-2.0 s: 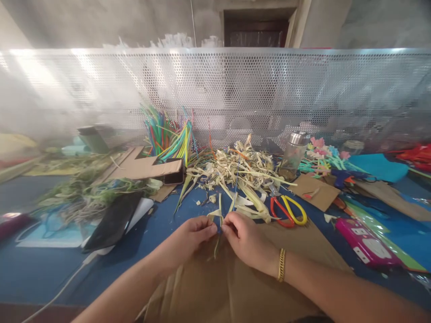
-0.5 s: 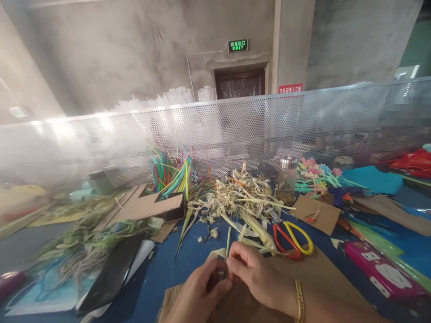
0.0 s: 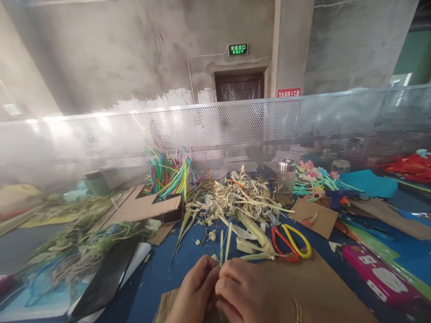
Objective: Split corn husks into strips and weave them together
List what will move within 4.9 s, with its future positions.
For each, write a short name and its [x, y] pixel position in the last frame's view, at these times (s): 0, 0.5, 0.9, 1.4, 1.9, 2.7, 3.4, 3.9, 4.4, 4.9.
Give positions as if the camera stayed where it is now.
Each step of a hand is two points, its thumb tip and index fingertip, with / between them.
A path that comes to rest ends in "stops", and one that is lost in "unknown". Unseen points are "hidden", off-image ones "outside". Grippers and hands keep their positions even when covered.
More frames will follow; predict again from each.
bunch of pale corn husk strips: [221, 262] [217, 256] [215, 254] [215, 269] [207, 265] [221, 272] [219, 273] [223, 269] [228, 268] [228, 262]
scissors with red and yellow handles: [286, 236] [286, 236] [286, 236] [286, 236] [286, 236] [286, 236] [298, 237] [306, 238] outside outside
thin blue twist tie: [229, 234] [221, 239] [222, 238] [231, 237] [228, 234] [227, 242] [228, 245] [229, 243] [231, 239] [231, 234]
left hand: [222, 267]/[213, 282] [219, 265]/[215, 275] [221, 266]/[216, 274] [218, 273]/[217, 255] [224, 287]/[220, 285] [216, 287]/[220, 294] [219, 298]/[226, 297] [223, 275]/[220, 279] [229, 269]/[221, 272] [230, 264]/[223, 274]
right hand: [221, 299]/[221, 294] [218, 300]/[223, 279] [229, 287]/[223, 277] [226, 275]/[227, 275] [225, 276]/[225, 280] [220, 286]/[226, 285] unknown

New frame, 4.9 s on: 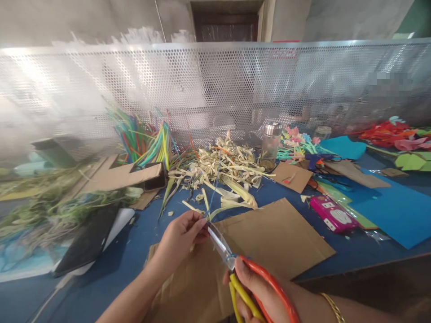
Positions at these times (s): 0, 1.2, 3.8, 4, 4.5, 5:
bunch of pale corn husk strips: [208, 216] [209, 228] [113, 193] [150, 183] [195, 172] [184, 179]
scissors with red and yellow handles: [237, 271] [281, 234] [276, 199] stops
left hand: [211, 218]/[205, 227] [188, 163]/[177, 156] [140, 202]/[141, 217] [177, 190]/[178, 199] [211, 185]/[205, 191] [196, 187]/[194, 188]
right hand: [241, 253]/[225, 284] [273, 250]/[266, 241] [211, 141]/[212, 153] [201, 193]/[199, 201] [199, 166]/[203, 165] [192, 185]/[191, 186]

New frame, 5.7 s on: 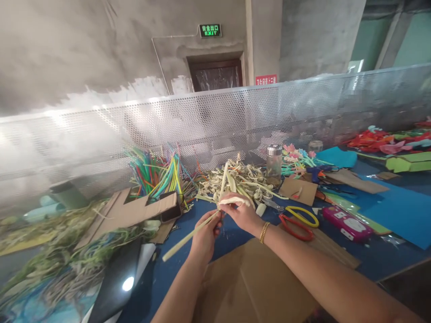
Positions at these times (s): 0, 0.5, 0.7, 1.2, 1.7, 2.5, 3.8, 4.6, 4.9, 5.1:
bunch of pale corn husk strips: [218, 210] [214, 211] [219, 213] [222, 217] [214, 212] [219, 210] [204, 210] [208, 209] [218, 210] [219, 211]
left hand: [224, 214]/[223, 215] [216, 213]/[215, 216] [221, 214]/[221, 219] [227, 219]/[226, 221] [214, 212]/[214, 217] [224, 216]/[222, 219] [207, 210]/[204, 216] [213, 212]/[210, 217] [223, 215]/[220, 215] [223, 215]/[221, 217]
right hand: [221, 206]/[220, 210] [222, 211]/[218, 211] [224, 205]/[222, 198] [227, 194]/[227, 200] [225, 201]/[221, 215] [223, 205]/[228, 214] [240, 203]/[242, 204] [229, 197]/[226, 198] [224, 210]/[227, 214] [226, 206]/[229, 209]

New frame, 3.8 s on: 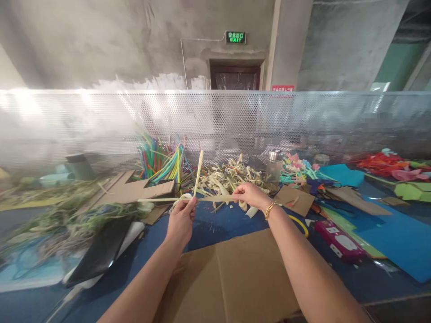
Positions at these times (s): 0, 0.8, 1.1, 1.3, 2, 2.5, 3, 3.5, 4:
bunch of pale corn husk strips: [194, 197] [198, 196] [208, 199] [209, 201] [205, 201] [199, 200] [202, 201] [200, 197] [203, 201]
left hand: [197, 197]/[193, 202] [202, 199]/[199, 205] [211, 205]/[208, 205] [211, 205]/[209, 207] [205, 203]/[204, 206] [203, 200]/[201, 204] [210, 204]/[204, 206] [203, 199]/[203, 204] [205, 202]/[203, 204]
right hand: [231, 198]/[233, 200] [220, 188]/[218, 190] [214, 201]/[216, 205] [216, 197]/[219, 201] [202, 207]/[207, 211] [204, 201]/[213, 215] [209, 199]/[211, 205] [209, 204]/[209, 208] [211, 200]/[209, 204]

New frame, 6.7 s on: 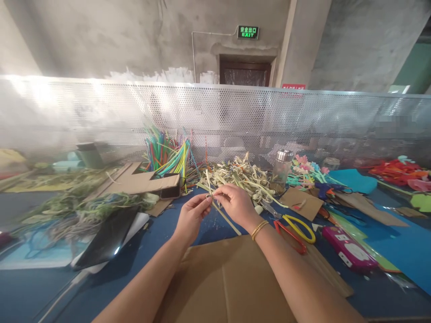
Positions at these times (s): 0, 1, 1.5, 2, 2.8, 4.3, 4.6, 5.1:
bunch of pale corn husk strips: [211, 197] [208, 198] [213, 196] [215, 198] [211, 195] [212, 209] [213, 203] [210, 197]
left hand: [214, 200]/[212, 199] [209, 199]/[208, 198] [213, 201]/[212, 199] [217, 205]/[214, 202] [212, 199]/[210, 199] [219, 217]/[215, 218] [212, 201]/[213, 203] [215, 203]/[211, 197]
right hand: [216, 196]/[214, 198] [211, 202]/[207, 204] [215, 196]/[217, 198] [215, 197]/[218, 200] [212, 197]/[214, 200] [215, 213]/[216, 208] [214, 202]/[219, 206] [213, 196]/[217, 201]

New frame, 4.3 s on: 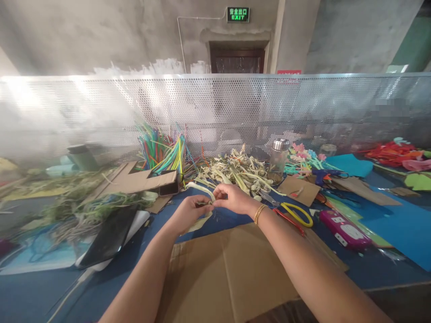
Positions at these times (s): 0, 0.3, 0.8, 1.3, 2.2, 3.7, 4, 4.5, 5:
bunch of pale corn husk strips: [210, 202] [210, 196] [207, 190] [204, 189] [202, 193] [201, 194] [200, 192] [201, 193] [205, 191]
left hand: [217, 209]/[213, 210] [209, 194]/[211, 196] [212, 196]/[208, 190] [205, 190]/[202, 189] [205, 192]/[201, 190] [206, 193]/[203, 192] stops
right hand: [213, 205]/[214, 201] [211, 195]/[217, 198] [209, 189]/[214, 193] [210, 195]/[210, 193] [206, 195]/[207, 204] [207, 196]/[204, 195] [210, 193]/[204, 186] [207, 195]/[203, 194] [211, 194]/[211, 201]

